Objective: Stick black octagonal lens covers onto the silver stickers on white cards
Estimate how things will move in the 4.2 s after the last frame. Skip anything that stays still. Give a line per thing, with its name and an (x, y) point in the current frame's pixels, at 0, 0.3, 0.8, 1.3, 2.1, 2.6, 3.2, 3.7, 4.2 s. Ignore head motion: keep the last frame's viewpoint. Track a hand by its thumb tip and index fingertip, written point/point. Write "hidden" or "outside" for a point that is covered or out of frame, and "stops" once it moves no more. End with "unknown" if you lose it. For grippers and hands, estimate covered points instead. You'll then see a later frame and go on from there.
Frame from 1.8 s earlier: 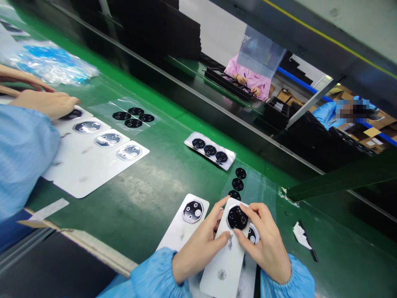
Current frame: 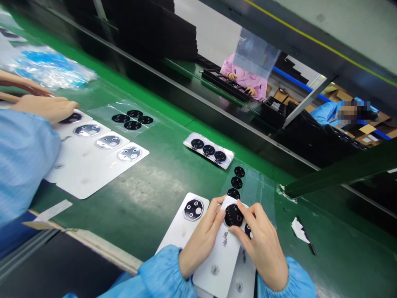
white card with silver sticker: (221, 246) (221, 244) (220, 242) (220, 242) (224, 248) (224, 253) (232, 263) (230, 272) (233, 264)
black octagonal lens cover: (234, 215) (233, 213) (230, 211) (229, 210) (235, 216) (237, 220) (242, 228) (238, 240) (243, 228)
left hand: (227, 207)/(232, 199) (229, 210)/(229, 198) (225, 207)/(225, 195) (223, 208)/(223, 194) (238, 224)/(230, 199) (242, 231)/(234, 201) (244, 231)/(240, 213) (246, 225)/(238, 230) (247, 241)/(243, 221)
right hand: (235, 222)/(236, 202) (234, 224)/(238, 202) (240, 227)/(241, 208) (241, 232)/(239, 211) (248, 216)/(247, 227) (250, 222)/(247, 231) (251, 222)/(251, 230) (245, 225)/(246, 238) (254, 228)/(255, 237)

